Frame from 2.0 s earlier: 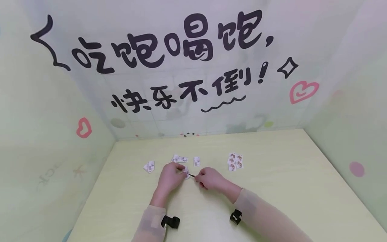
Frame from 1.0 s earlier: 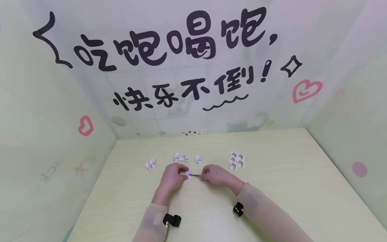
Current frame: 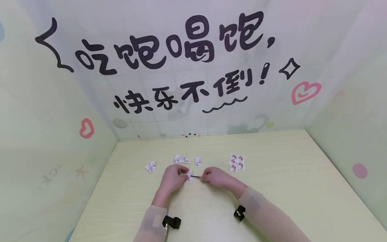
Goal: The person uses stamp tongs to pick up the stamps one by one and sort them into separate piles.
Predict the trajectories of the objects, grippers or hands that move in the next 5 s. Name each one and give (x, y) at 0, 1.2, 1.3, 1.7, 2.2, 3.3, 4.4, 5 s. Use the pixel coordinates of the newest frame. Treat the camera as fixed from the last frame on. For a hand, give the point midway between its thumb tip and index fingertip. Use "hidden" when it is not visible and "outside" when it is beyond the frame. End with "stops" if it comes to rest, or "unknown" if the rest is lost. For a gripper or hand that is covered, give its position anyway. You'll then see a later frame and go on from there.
metal stamp tongs: (197, 177) (210, 163) (210, 162) (209, 164) (209, 165) (210, 166) (193, 165) (191, 164)
white and purple stamp: (190, 176) (203, 161) (203, 161) (203, 162) (203, 163) (203, 164) hidden hidden
left hand: (182, 173) (180, 160) (180, 160) (180, 161) (180, 161) (180, 161) (176, 160) (175, 160)
right hand: (196, 179) (207, 167) (207, 167) (207, 168) (206, 170) (207, 171) (192, 169) (188, 169)

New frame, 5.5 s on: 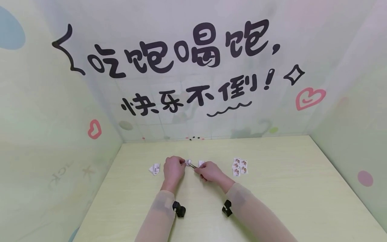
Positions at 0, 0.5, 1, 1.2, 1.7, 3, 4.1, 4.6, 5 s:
metal stamp tongs: (193, 166) (191, 167) (193, 166) (193, 166) (194, 166) (203, 182) (200, 183) (202, 182) (204, 184)
white and purple stamp: (188, 163) (188, 163) (189, 163) (189, 163) (190, 163) (196, 178) (192, 183) (195, 181) (196, 182)
left hand: (179, 162) (179, 162) (179, 162) (179, 162) (179, 163) (188, 176) (184, 177) (187, 177) (190, 181)
right hand: (190, 172) (188, 172) (189, 171) (190, 171) (191, 171) (199, 187) (199, 186) (199, 186) (201, 189)

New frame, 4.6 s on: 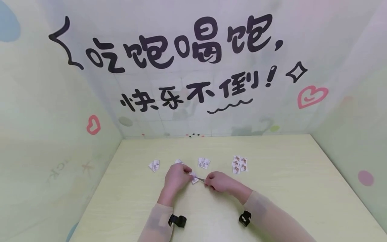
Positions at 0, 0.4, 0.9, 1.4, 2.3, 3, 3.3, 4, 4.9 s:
metal stamp tongs: (201, 179) (203, 181) (202, 182) (202, 183) (205, 176) (208, 169) (209, 170) (210, 170) (210, 173)
white and purple stamp: (194, 179) (196, 179) (194, 180) (195, 181) (198, 174) (201, 167) stops
left hand: (187, 175) (189, 178) (188, 179) (188, 180) (186, 173) (177, 165) (173, 163) stops
right hand: (199, 183) (200, 186) (199, 187) (199, 187) (203, 181) (205, 175) (206, 175) (207, 175) (209, 177)

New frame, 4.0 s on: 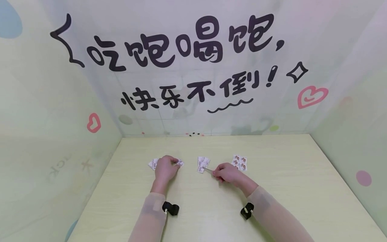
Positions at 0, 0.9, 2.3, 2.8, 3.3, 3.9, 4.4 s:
metal stamp tongs: (210, 169) (210, 172) (206, 177) (197, 167) (191, 163) (187, 162) (187, 162)
right hand: (207, 175) (209, 176) (205, 181) (195, 169) (188, 164) stops

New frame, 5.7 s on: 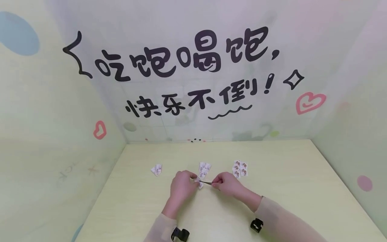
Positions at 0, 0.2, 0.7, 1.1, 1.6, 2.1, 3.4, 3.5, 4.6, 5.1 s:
metal stamp tongs: (207, 183) (212, 188) (213, 190) (212, 189) (210, 190) (210, 190) (213, 186) stops
white and purple stamp: (200, 184) (204, 188) (204, 189) (203, 190) (203, 190) (202, 190) (205, 185) (205, 184) (207, 187) (208, 188)
left hand: (192, 179) (197, 185) (198, 189) (197, 189) (196, 189) (196, 190) (198, 182) (199, 181) (199, 187) (200, 187)
right hand: (206, 185) (210, 190) (211, 192) (210, 191) (210, 193) (210, 192) (211, 189) (212, 188) stops

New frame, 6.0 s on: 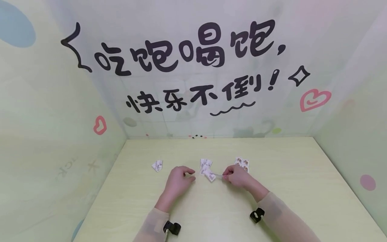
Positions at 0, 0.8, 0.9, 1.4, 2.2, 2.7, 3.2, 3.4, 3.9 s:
metal stamp tongs: (219, 175) (220, 171) (220, 171) (221, 171) (223, 172) (215, 165) (184, 171) (176, 171) (169, 167)
left hand: (189, 174) (154, 161) (153, 162) (153, 165) stops
right hand: (217, 177) (218, 173) (218, 173) (218, 173) (221, 175) (212, 168) (182, 172) (175, 172) (167, 170)

